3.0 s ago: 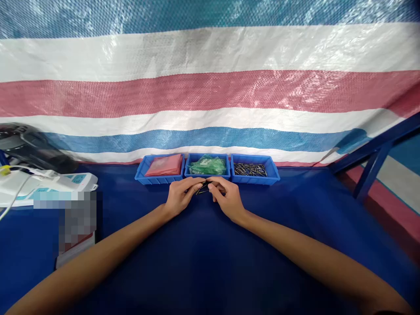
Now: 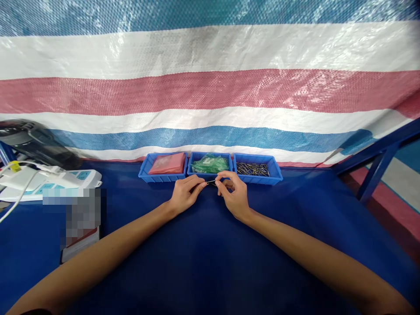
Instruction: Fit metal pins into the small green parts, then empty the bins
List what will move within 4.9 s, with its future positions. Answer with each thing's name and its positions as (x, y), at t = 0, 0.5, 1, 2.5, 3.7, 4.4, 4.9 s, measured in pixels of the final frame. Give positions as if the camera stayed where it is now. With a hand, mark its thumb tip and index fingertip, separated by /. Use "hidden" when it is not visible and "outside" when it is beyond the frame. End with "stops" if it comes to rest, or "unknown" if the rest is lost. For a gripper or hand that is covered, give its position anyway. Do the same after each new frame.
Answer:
left hand: (205, 184)/(206, 186) (205, 184)/(206, 186) (205, 184)/(206, 187) (207, 186)/(199, 196) stops
right hand: (218, 181)/(217, 176) (218, 182)/(217, 177) (218, 182)/(217, 179) (218, 184)/(215, 182) stops

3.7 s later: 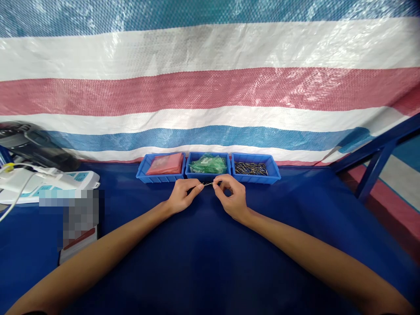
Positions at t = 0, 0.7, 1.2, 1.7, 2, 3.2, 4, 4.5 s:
left hand: (204, 186)/(198, 196) (204, 187)/(196, 197) (204, 188)/(199, 197) (203, 184)/(203, 190) (205, 185)/(207, 184) (203, 185)/(207, 180) (202, 185)/(204, 181) (203, 185)/(205, 184)
right hand: (216, 185)/(214, 183) (215, 184)/(214, 184) (213, 186)/(211, 184) (211, 184)/(208, 185) (212, 183)/(210, 189) (215, 183)/(209, 180) (207, 190)/(208, 196) (210, 187)/(207, 194)

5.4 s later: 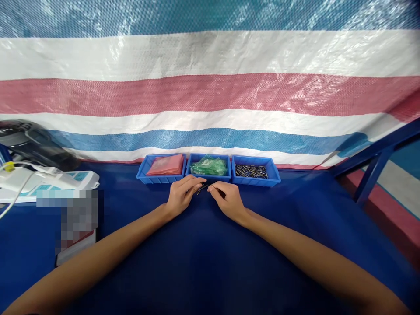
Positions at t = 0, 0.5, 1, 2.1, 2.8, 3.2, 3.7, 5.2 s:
small metal pin: (207, 186) (204, 190) (246, 162) hidden hidden hidden hidden hidden
right hand: (211, 187)/(209, 195) (207, 192)/(204, 196) (241, 165)/(232, 166) (211, 187)/(208, 186) (211, 189)/(207, 185) (217, 183)/(219, 176) (216, 185)/(216, 180) (215, 183)/(212, 187)

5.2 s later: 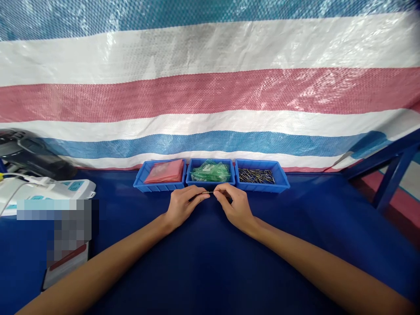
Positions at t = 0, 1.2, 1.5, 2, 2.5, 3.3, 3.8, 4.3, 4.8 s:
left hand: (208, 196)/(208, 194) (203, 194)/(209, 189) (207, 198)/(210, 193) (203, 195)/(210, 190) (206, 196)/(206, 189) (202, 194)/(209, 188) (207, 197)/(206, 191) (198, 191)/(205, 189) (204, 197)/(206, 191)
right hand: (217, 191)/(214, 196) (218, 193)/(212, 192) (217, 194)/(211, 194) (218, 196)/(209, 196) (214, 195)/(211, 197) (218, 192)/(212, 190) (216, 195)/(211, 197) (214, 195)/(214, 204) (211, 201)/(205, 200)

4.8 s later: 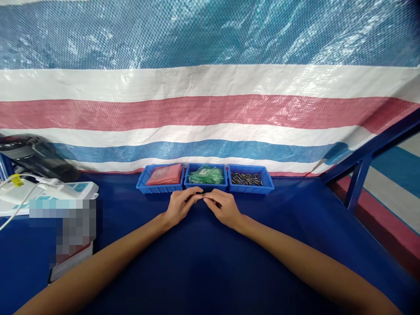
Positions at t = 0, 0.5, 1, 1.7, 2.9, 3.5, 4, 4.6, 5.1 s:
left hand: (200, 196)/(202, 191) (195, 193)/(199, 189) (192, 190)/(197, 186) (195, 190)/(199, 187) (202, 195)/(205, 194) stops
right hand: (207, 200)/(201, 199) (206, 199)/(202, 201) (225, 175)/(218, 177) (212, 201)/(211, 197) (208, 194)/(209, 193) (210, 193)/(207, 196) (207, 195)/(205, 197) (206, 198)/(204, 199) (205, 199)/(204, 199)

